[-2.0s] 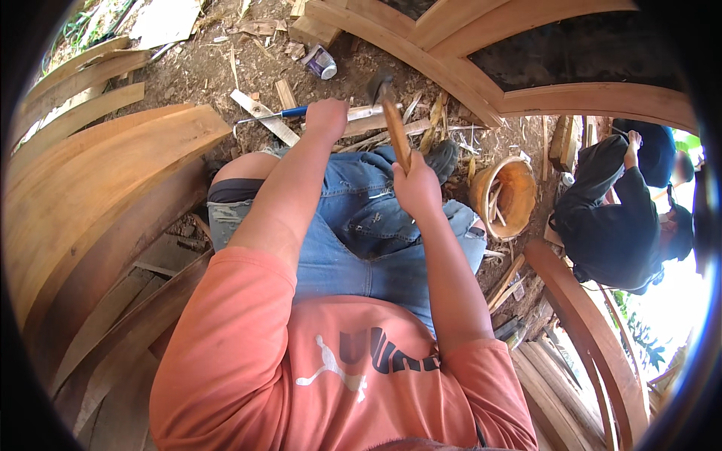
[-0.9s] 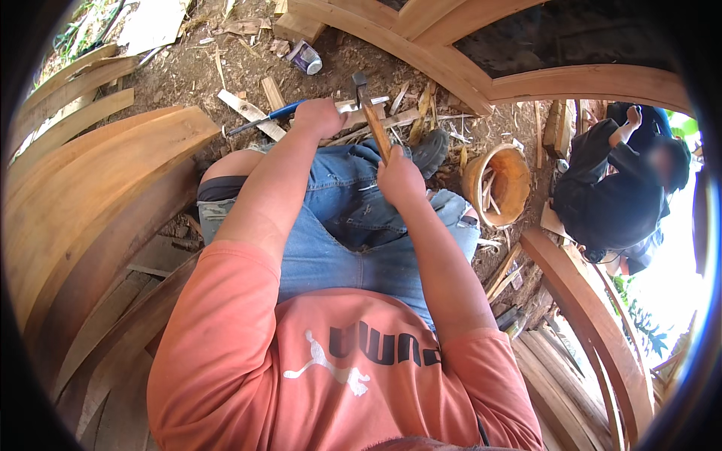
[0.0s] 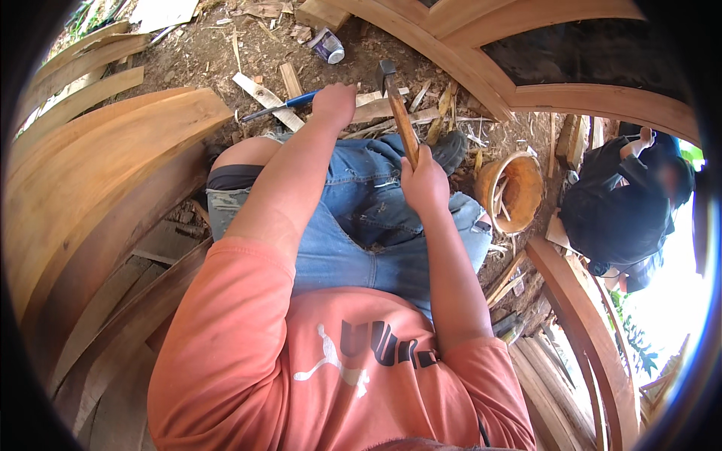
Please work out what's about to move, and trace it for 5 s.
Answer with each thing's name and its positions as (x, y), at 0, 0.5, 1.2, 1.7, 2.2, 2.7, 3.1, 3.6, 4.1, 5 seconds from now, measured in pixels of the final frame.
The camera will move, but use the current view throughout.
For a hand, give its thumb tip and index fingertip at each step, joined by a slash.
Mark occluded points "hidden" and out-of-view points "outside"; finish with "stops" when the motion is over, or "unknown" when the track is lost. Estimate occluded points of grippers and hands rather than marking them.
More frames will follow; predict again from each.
right hand: (406, 160)/(418, 156) (400, 159)/(411, 156) (402, 150)/(411, 151) (407, 150)/(413, 152) (410, 148)/(417, 147) (403, 137)/(410, 142) (403, 155)/(411, 165) (404, 152)/(407, 163) (399, 157)/(405, 167) (407, 153)/(417, 155)

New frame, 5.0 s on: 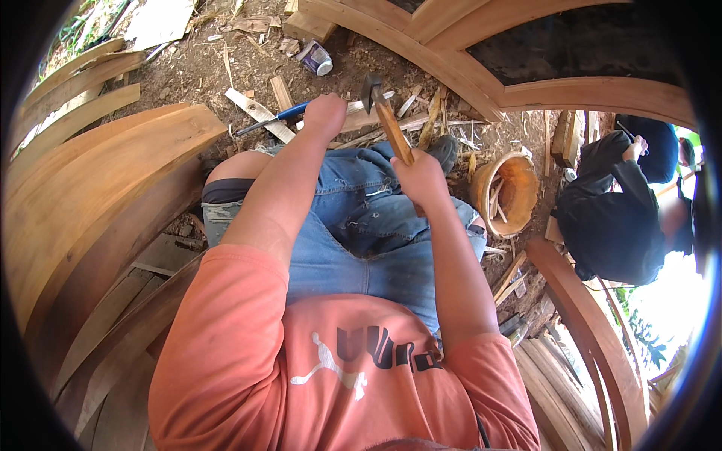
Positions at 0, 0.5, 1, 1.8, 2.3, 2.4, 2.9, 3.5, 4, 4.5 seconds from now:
hatchet with wooden handle: (394, 131) (388, 117) (394, 118) (393, 126) (393, 125) (391, 126) (394, 124) (395, 124) (395, 127) (388, 128)
short pale wood piece: (354, 105) (351, 108) (351, 108) (353, 107) (354, 108) (353, 110) (352, 108) (352, 106) (351, 112) (338, 97)
left hand: (336, 111)/(337, 112) (336, 110)/(338, 111) (336, 112)/(336, 113) (339, 111)/(339, 113) (337, 110)/(338, 112) (335, 112)/(336, 113) (334, 110)/(335, 112) (333, 110)/(334, 110) (334, 114)/(335, 116) (334, 81)/(325, 65)
right hand: (396, 159)/(406, 161) (392, 144)/(405, 145) (397, 142)/(411, 145) (397, 152)/(412, 151) (398, 151)/(412, 151) (397, 152)/(412, 153) (400, 146)/(414, 145) (401, 148)/(414, 149) (401, 152)/(415, 156) (388, 156)/(397, 154)

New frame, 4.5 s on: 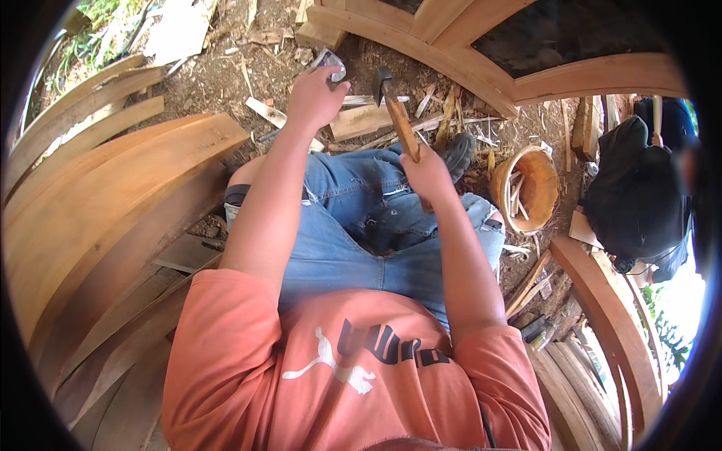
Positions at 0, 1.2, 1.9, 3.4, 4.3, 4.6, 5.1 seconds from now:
hatchet with wooden handle: (403, 127) (385, 132) (447, 190) (464, 202) (468, 205) (458, 200) (455, 191)
short pale wood piece: (352, 100) (272, 150) (280, 138) (374, 277) (313, 411) (311, 178) (374, 103)
left hand: (347, 85)/(337, 70) (258, 155)/(245, 153) (269, 140)/(265, 132) (170, 355)/(152, 293) outside (206, 158)/(192, 103) (377, 93)/(371, 85)
right hand: (404, 155)/(414, 153) (389, 163)/(398, 169) (447, 220)/(435, 221) (455, 223)/(440, 221) (459, 224)/(445, 222) (450, 223)/(439, 218) (447, 220)/(443, 215)

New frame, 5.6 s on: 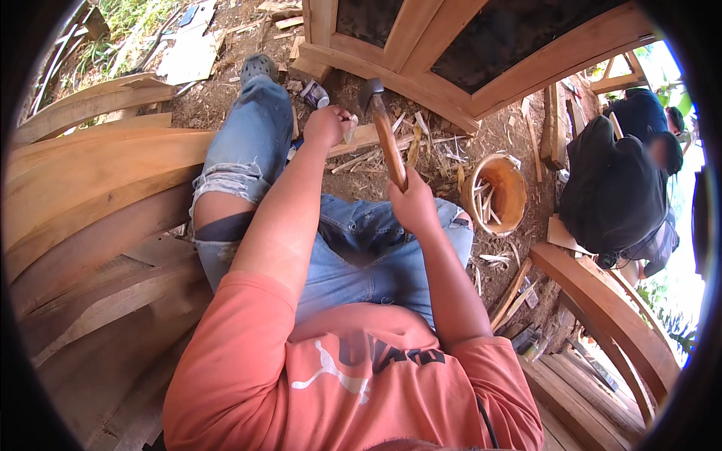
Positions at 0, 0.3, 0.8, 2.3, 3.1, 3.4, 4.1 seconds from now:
hatchet with wooden handle: (387, 138) (384, 146) (381, 147) (365, 143) (355, 167) (344, 159) (329, 149)
left hand: (351, 123)/(346, 118) (352, 124)/(352, 120) (351, 124)/(353, 120) (367, 132)/(374, 150) (359, 134)/(364, 154) (343, 126)/(352, 146) (332, 116)/(337, 135)
right hand: (390, 183)/(399, 178) (388, 190)/(399, 177) (386, 190)/(396, 176) (366, 186)/(381, 166) (389, 193)/(395, 186) (398, 186)/(400, 183) (487, 275)/(489, 277)

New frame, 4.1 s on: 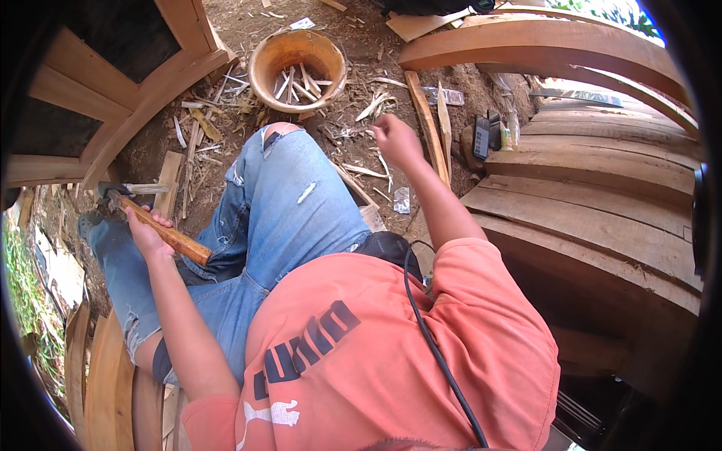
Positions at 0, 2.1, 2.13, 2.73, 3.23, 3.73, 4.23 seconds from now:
hatchet with wooden handle: (152, 222) (172, 190) (172, 190) (173, 188) (177, 194) (172, 189) (172, 195)
long wooden stick: (429, 130) (145, 113) (151, 114) (138, 104) (174, 145) (130, 97) (160, 147)
left hand: (127, 207)/(146, 208) (147, 178)/(172, 179) (147, 178)/(172, 179) (150, 179)/(178, 176) (150, 181)/(176, 178) stops
right hand: (375, 131)/(382, 129) (242, 165)/(260, 158) (245, 164)/(265, 158) (232, 154)/(254, 153) (240, 157)/(267, 157) (222, 155)/(248, 154) (221, 163)/(251, 161)

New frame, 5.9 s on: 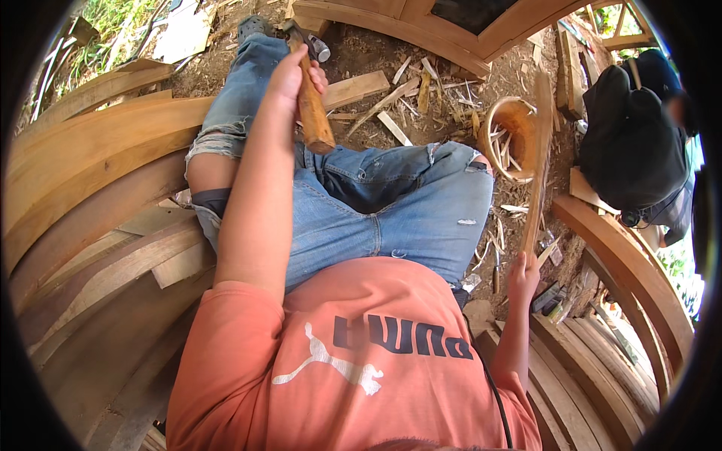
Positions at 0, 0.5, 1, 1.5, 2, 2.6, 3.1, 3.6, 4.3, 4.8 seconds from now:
hatchet with wooden handle: (307, 88) (262, 82) (269, 65) (249, 55) (291, 79) (344, 123) (322, 105) (311, 108) (390, 128) (441, 145)
short pale wood piece: (395, 129) (395, 129) (393, 128) (412, 100) (416, 104) (402, 149) (370, 131) (352, 124) (324, 83) (351, 68)
long wooden stick: (539, 169) (514, 264) (522, 237) stops
left hand: (305, 44)/(312, 64) (295, 57)/(282, 73) (294, 42)/(281, 64) (265, 25)/(274, 36) (319, 69)/(314, 73) (395, 149)/(370, 110) (355, 106)/(344, 86) (272, 101)/(338, 70) (345, 48)/(337, 18) (353, 66)/(347, 55)
right hand: (521, 251)/(516, 258) (489, 300)/(493, 309) (409, 141)/(415, 140) (408, 112)/(411, 119) (411, 111)/(400, 117) (399, 189)/(404, 169) (335, 213)/(343, 186) (337, 236)/(326, 207) (366, 235)/(368, 188) (441, 144)/(426, 153)

